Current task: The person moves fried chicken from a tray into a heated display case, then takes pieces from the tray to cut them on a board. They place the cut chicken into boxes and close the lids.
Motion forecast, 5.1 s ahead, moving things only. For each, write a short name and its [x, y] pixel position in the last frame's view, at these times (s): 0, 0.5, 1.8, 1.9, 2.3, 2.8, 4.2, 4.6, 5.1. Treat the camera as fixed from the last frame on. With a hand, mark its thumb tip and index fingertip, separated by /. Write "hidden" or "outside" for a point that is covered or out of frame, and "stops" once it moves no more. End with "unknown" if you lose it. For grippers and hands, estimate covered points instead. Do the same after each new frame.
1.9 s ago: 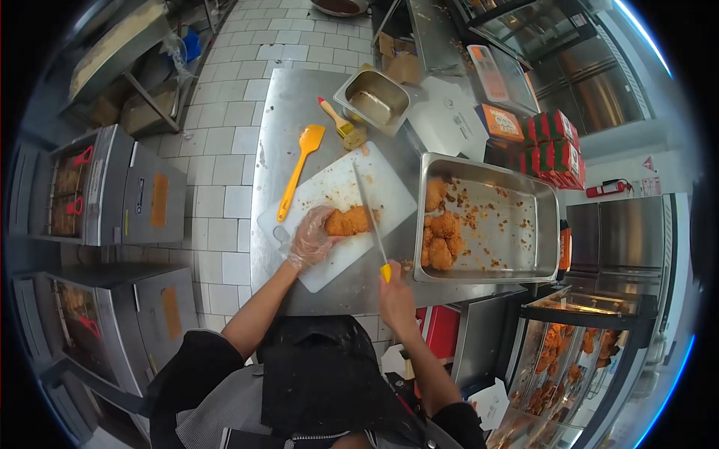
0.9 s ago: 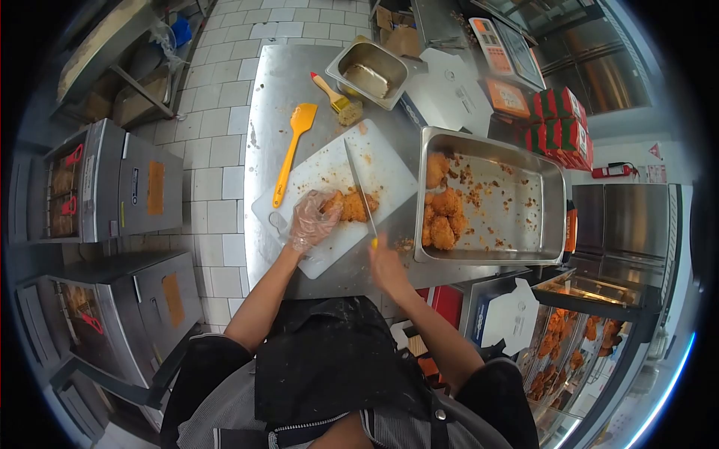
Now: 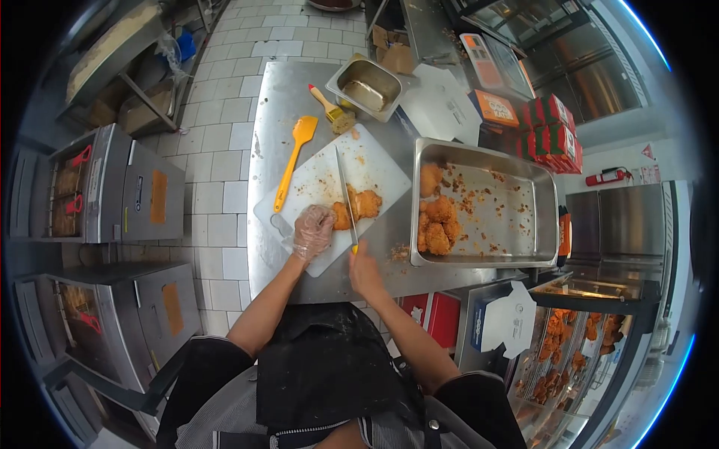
yellow-handled knife: [347, 202] [349, 197] [390, 223] stops
fried chicken piece: [354, 209] [357, 205] [367, 211] [365, 207] [426, 232] [480, 333] [520, 360] stops
orange and blue takeout box: [502, 321] [502, 321] [502, 321] [502, 321] [502, 321] [502, 321] [502, 321] [499, 333] [488, 331]
left hand: [332, 217]/[328, 213] [336, 220]/[332, 215] [357, 215]/[375, 199] [358, 214]/[372, 197] [426, 219]/[427, 194] [486, 333]/[497, 323] [539, 323]/[533, 299] [515, 306]/[525, 305] [491, 310]/[506, 314]
right hand: [350, 256]/[360, 245] [353, 228]/[364, 218] [404, 324]/[416, 321] [408, 349]/[417, 347] [412, 393]/[411, 393] [442, 403]/[442, 402] [494, 343]/[500, 344] [513, 362]/[525, 362] [493, 352]/[505, 349]

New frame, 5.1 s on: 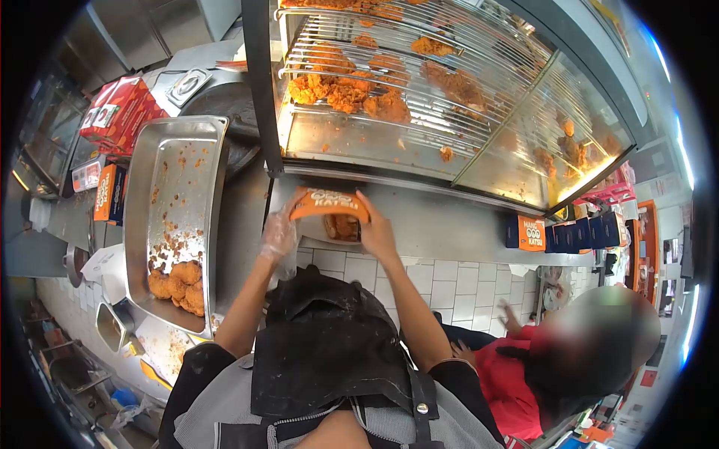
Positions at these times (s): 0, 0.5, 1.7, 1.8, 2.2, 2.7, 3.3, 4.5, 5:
orange and blue takeout box: [329, 213] [330, 217] [439, 228] [460, 226] [502, 230] [505, 234] [505, 234] hidden hidden
left hand: [291, 216]/[302, 192] [319, 242]/[299, 202] [403, 263]/[418, 223] [396, 265]/[404, 221] [328, 278]/[311, 241] [274, 288]/[260, 264] [279, 395]/[320, 374] [284, 370]/[334, 351] [249, 339]/[292, 331]
right hand: [358, 216]/[362, 190] [348, 238]/[359, 203] [464, 256]/[462, 236] [480, 257]/[482, 235] [462, 243]/[473, 232] [305, 357]/[307, 332] [357, 400]/[355, 396] [358, 353]/[358, 352] [322, 332]/[317, 334]

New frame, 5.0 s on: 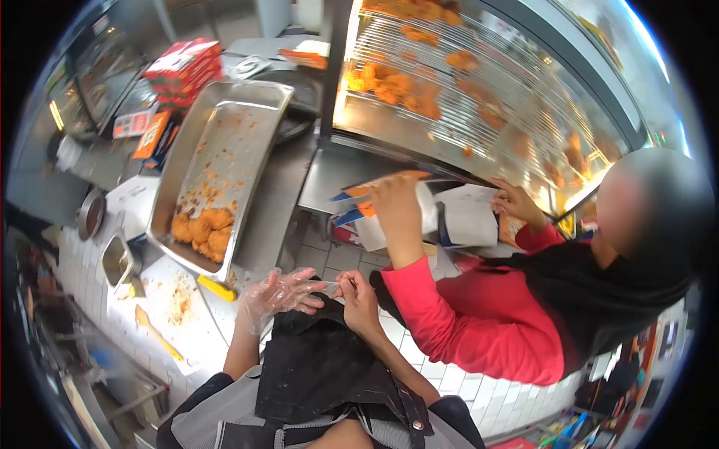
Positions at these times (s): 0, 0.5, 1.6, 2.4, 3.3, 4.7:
yellow-handled knife: [204, 282] [204, 282] [204, 282] [199, 278] [179, 324] [170, 319]
fried chicken piece: hidden hidden [199, 225] [190, 326] [188, 323] [186, 316]
left hand: [272, 269]/[315, 272] [232, 350]/[259, 316] [199, 240]/[213, 208] [187, 328]/[179, 336] [188, 339]/[173, 335] [184, 335]/[175, 334]
right hand: [344, 278]/[339, 281] [321, 331]/[315, 336] [275, 346]/[274, 327] [222, 295]/[212, 278] [210, 337]/[208, 324] [187, 331]/[182, 317]

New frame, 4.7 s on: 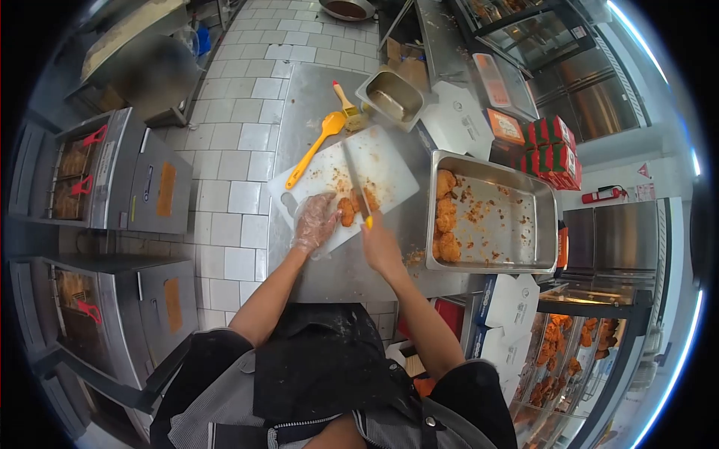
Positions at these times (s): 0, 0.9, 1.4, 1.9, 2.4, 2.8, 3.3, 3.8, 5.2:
yellow-handled knife: [361, 196] [374, 186] [390, 212] [390, 212] [390, 212] [390, 212] [390, 212] [389, 214] [355, 215]
fried chicken piece: [356, 207] [354, 201] [356, 188] [501, 304] [493, 322] [491, 322] [491, 322] hidden hidden
fried chicken piece: [446, 214] [446, 214] [446, 214] [446, 214] [446, 214] [446, 215] [411, 198] [346, 220] [357, 218]
left hand: [340, 212]/[336, 198] [342, 213]/[334, 194] [364, 201]/[373, 192] [508, 314]/[509, 310] [506, 319]/[508, 314] [452, 225]/[458, 226] [414, 219]/[407, 191] [340, 228]/[337, 210] [339, 227]/[334, 213]
right hand: [361, 228]/[372, 217] [373, 226]/[385, 213] [412, 284]/[431, 276] [441, 362]/[440, 359] [465, 344]/[458, 339] [463, 353]/[458, 348] [444, 328]/[435, 323] [387, 257]/[396, 241] [361, 245]/[369, 232]

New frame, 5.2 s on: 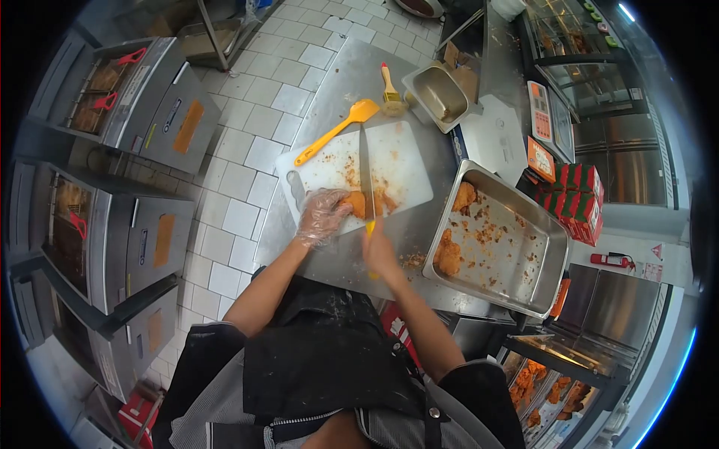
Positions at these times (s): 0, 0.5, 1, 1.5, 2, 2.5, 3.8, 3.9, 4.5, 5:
yellow-handled knife: [367, 200] [358, 198] [406, 214] [417, 224] [417, 224] [417, 224] [394, 201] [387, 201] [370, 178] [424, 217]
fried chicken piece: [368, 203] [370, 203] [383, 205] [415, 199] [450, 389] [459, 402] hidden hidden hidden hidden
fried chicken piece: [449, 258] [449, 258] [449, 258] [449, 258] [449, 258] [452, 260] [370, 186] [370, 186] [373, 185] [382, 191]
left hand: [348, 207]/[347, 192] [349, 214]/[345, 197] [381, 216]/[397, 205] [411, 212]/[430, 196] [450, 396]/[455, 391] [444, 262]/[458, 257] [357, 187]/[357, 172] [359, 189]/[358, 173] [357, 186]/[357, 172] [376, 185]/[396, 173]
right hand: [365, 232]/[377, 222] [355, 229]/[369, 213] [388, 238]/[393, 233] [416, 377]/[421, 377] [424, 402]/[427, 399] [443, 395]/[444, 389] [400, 248]/[408, 239] [398, 251]/[406, 241] [379, 212]/[380, 199] [414, 241]/[423, 235]

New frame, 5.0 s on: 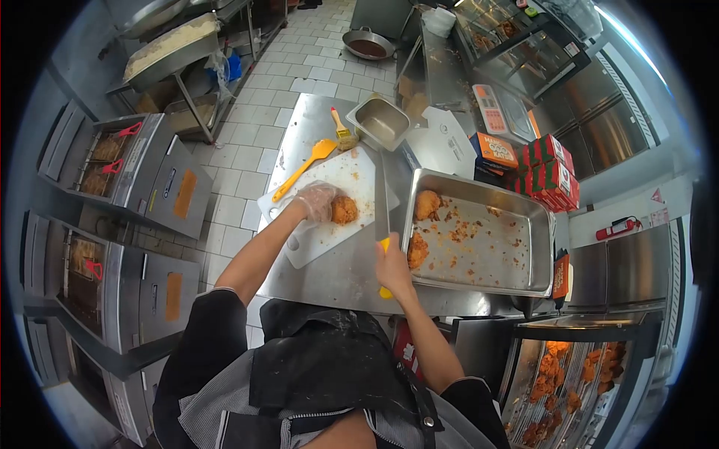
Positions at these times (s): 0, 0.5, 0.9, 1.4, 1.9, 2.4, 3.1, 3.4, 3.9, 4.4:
yellow-handled knife: [382, 222] [356, 222] [354, 216] [350, 217] [346, 213] [347, 198] [404, 232] stops
fried chicken piece: [343, 210] [346, 217] [347, 211] [348, 211] [348, 209] [350, 207] [379, 195] [492, 343] [478, 371] [478, 371]
left hand: [338, 207]/[351, 192] [339, 226]/[335, 208] [342, 223]/[333, 210] [334, 218]/[332, 206] [334, 219]/[332, 207] [335, 221]/[333, 205] [392, 178]/[393, 178] [505, 336]/[507, 335] [472, 268]/[481, 258] [434, 212]/[442, 191]
right hand: [378, 245]/[387, 240] [362, 262]/[371, 253] [357, 245]/[365, 233] [355, 251]/[364, 242] [353, 254]/[362, 245] [350, 230]/[360, 220] [399, 341]/[402, 336] [439, 384]/[440, 381] [455, 382]/[456, 376] [439, 376]/[442, 369]

